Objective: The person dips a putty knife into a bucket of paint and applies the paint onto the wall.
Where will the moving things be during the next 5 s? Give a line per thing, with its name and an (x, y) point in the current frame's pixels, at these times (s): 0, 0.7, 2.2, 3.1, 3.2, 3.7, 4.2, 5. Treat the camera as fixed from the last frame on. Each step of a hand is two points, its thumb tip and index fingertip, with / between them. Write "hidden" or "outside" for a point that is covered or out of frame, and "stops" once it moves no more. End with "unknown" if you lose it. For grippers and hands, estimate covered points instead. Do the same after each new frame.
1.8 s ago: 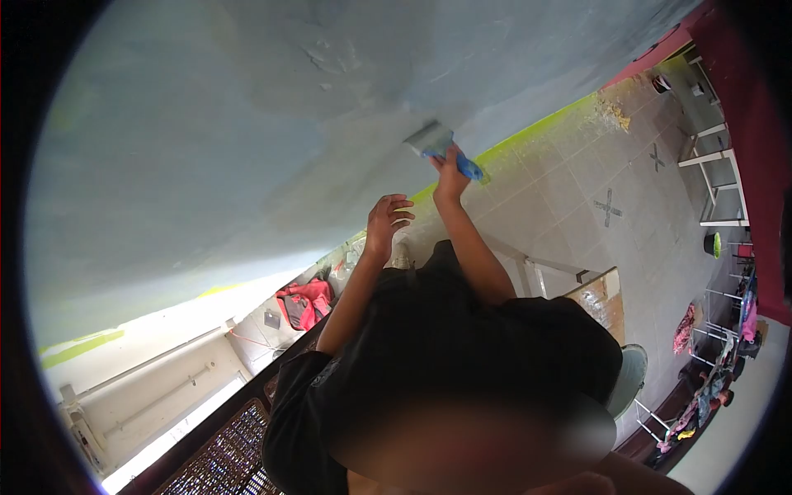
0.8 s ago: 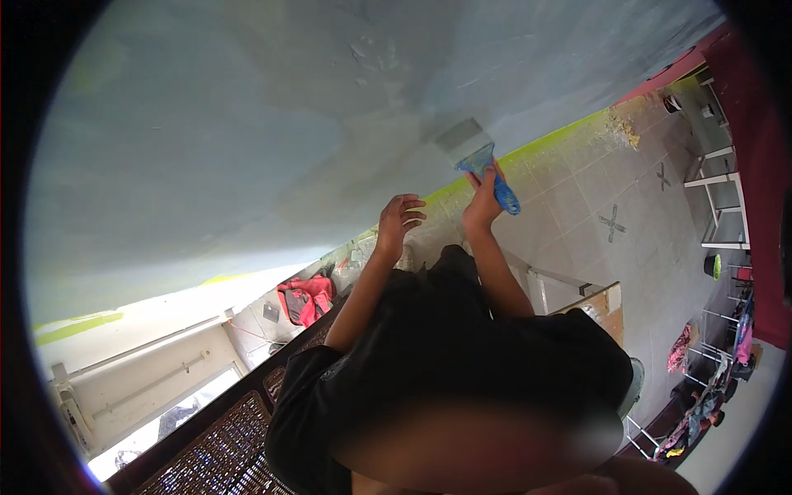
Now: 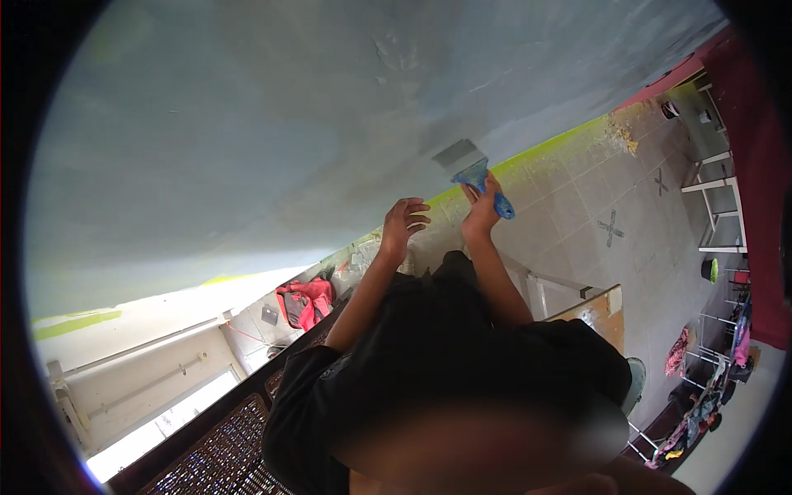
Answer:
wide paintbrush with blue handle: (473, 174) (464, 167) (424, 171) (411, 167) (403, 174) (430, 188) (446, 180) (462, 171)
left hand: (405, 201)/(420, 202) (399, 200)/(415, 201) (375, 206)/(391, 205) (364, 206)/(380, 207) (363, 209)/(378, 209) (369, 215)/(382, 214) (376, 210)/(389, 209) (401, 206)/(412, 206)
right hand: (490, 178)/(485, 171) (484, 172)/(480, 161) (445, 178)/(443, 163) (444, 179)/(439, 152) (427, 182)/(424, 164) (444, 185)/(441, 179) (466, 189)/(461, 175) (472, 173)/(470, 165)

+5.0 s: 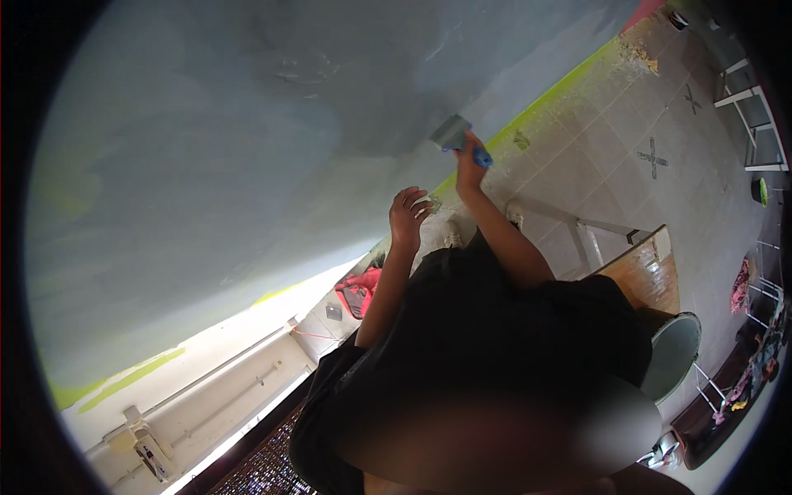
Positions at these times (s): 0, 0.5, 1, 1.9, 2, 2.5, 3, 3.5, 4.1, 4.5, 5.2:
wide paintbrush with blue handle: (459, 140) (489, 134) (501, 100) (503, 72) (524, 84) (529, 74) (557, 58) (578, 47) outside (655, 10) (690, 55)
left hand: (404, 193)/(417, 189) (424, 183)/(435, 179) (451, 165)/(462, 160) (463, 160)/(472, 156) (466, 161)/(475, 156) (474, 155)/(481, 151) (492, 129)/(501, 127) (524, 115)/(532, 116) (571, 53)/(577, 57) (594, 36)/(600, 41) (677, 82)/(677, 81)
right hand: (470, 139)/(467, 131) (499, 133)/(495, 126) (520, 96)/(512, 90) (520, 70)/(508, 61) (540, 85)/(531, 77) (540, 72)/(533, 67) (568, 57)/(563, 54) (587, 46)/(583, 41) outside (667, 12)/(658, 7) (696, 55)/(693, 55)

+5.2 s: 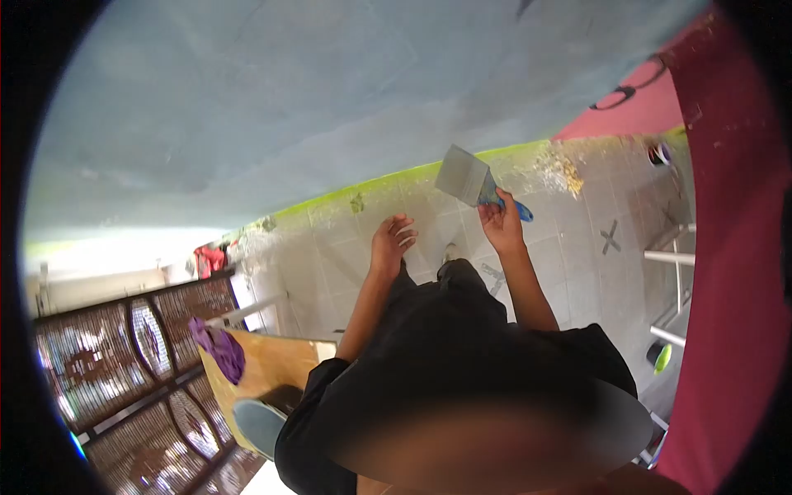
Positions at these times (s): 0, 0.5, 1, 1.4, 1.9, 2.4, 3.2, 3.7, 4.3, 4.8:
wide paintbrush with blue handle: (485, 188) (436, 269) (432, 381) (467, 423) (429, 462) (313, 482) (283, 422) (283, 463) (296, 459) (308, 453)
left hand: (391, 220)/(404, 218) (365, 321)/(377, 313) (347, 406)/(351, 393) (334, 447)/(332, 434) (302, 465)/(306, 451) (302, 466)/(311, 456) (309, 467)/(319, 461) (309, 467)/(319, 461) (308, 467)/(319, 461) (317, 466)/(332, 451)
right hand: (499, 190)/(496, 190) (449, 268)/(448, 267) (441, 381)/(442, 378) (476, 425)/(476, 421) (436, 465)/(434, 458) (309, 485)/(308, 477) (282, 425)/(280, 418) (281, 467)/(278, 457) (304, 466)/(296, 453) (315, 460)/(309, 445)

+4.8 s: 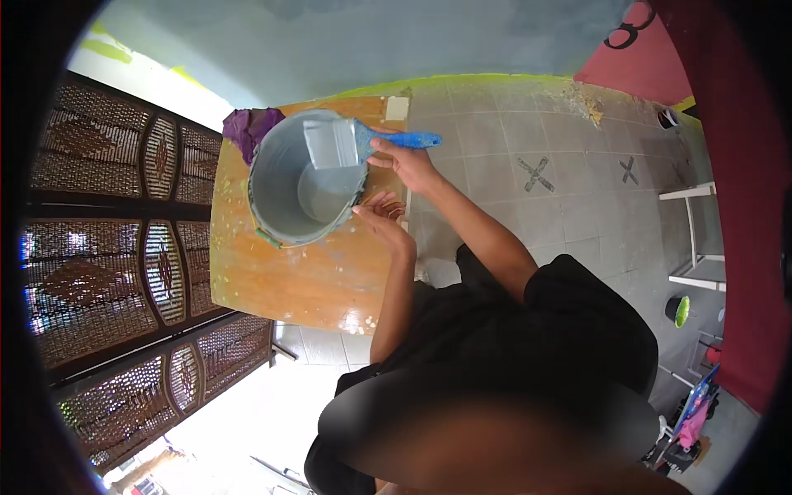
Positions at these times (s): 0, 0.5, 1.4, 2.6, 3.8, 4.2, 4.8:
wide paintbrush with blue handle: (364, 141) (377, 129) (476, 27) (532, 40) (507, 46) (505, 44) (504, 39)
left hand: (354, 206)/(383, 192) (377, 184)/(388, 173) (421, 88)/(433, 84) (475, 9)/(485, 17) (479, 37)/(486, 44) stops
right hand: (377, 142)/(371, 131) (389, 126)/(377, 122) (488, 32)/(479, 29) (537, 44)/(535, 44) (510, 47)/(511, 49) (508, 46)/(510, 47) (506, 39)/(508, 41)

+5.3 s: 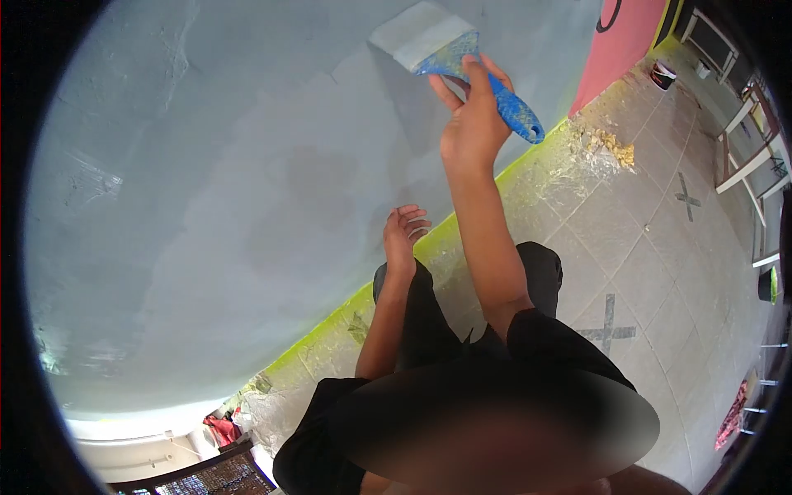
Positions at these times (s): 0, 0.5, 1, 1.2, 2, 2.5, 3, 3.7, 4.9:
wide paintbrush with blue handle: (453, 59) (465, 167) (391, 34) (424, 103) (376, 77) (401, 201) (354, 138) (318, 173) (312, 194)
left hand: (394, 209)/(415, 209) (390, 217)/(410, 216) (381, 217)/(402, 214) (374, 220)/(395, 217) (362, 228)/(382, 223) (354, 239)/(374, 237) (353, 236)/(373, 238) (332, 291)/(346, 292) (317, 266)/(329, 271)
right hand: (473, 61)/(480, 58) (473, 167)/(478, 166) (412, 38)/(424, 30) (442, 103)/(453, 97) (394, 83)/(409, 72) (405, 198)/(413, 194) (372, 141)/(386, 127) (326, 175)/(339, 164) (319, 203)/(341, 182)

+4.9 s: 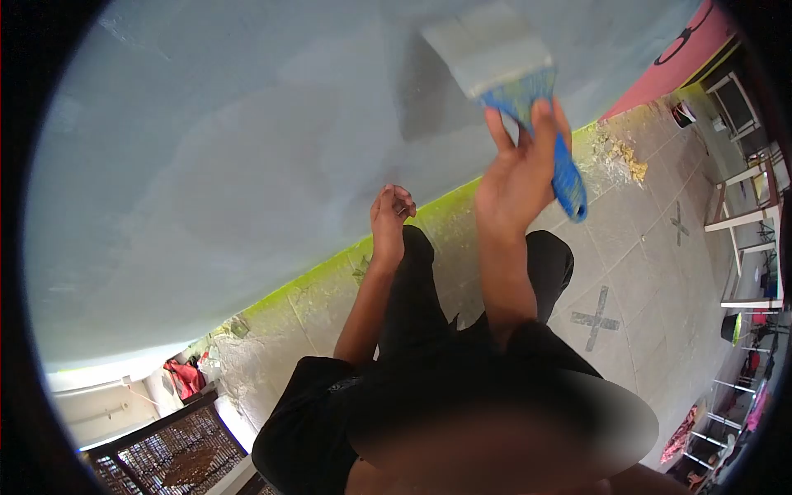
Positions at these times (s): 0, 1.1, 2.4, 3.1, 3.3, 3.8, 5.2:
wide paintbrush with blue handle: (517, 97) (447, 178) (408, 99) (388, 132) (402, 95) (466, 160) (370, 185)
left hand: (388, 188)/(403, 197) (377, 197)/(391, 206) (366, 216)/(381, 219) (377, 218)/(382, 218) (383, 211)/(390, 212) (398, 196)/(410, 204) (334, 244)/(347, 254)
right hand: (546, 109)/(549, 101) (464, 177)/(470, 173) (435, 112)/(450, 96) (403, 139)/(416, 126) (431, 104)/(444, 87) (475, 163)/(477, 159) (377, 186)/(391, 178)

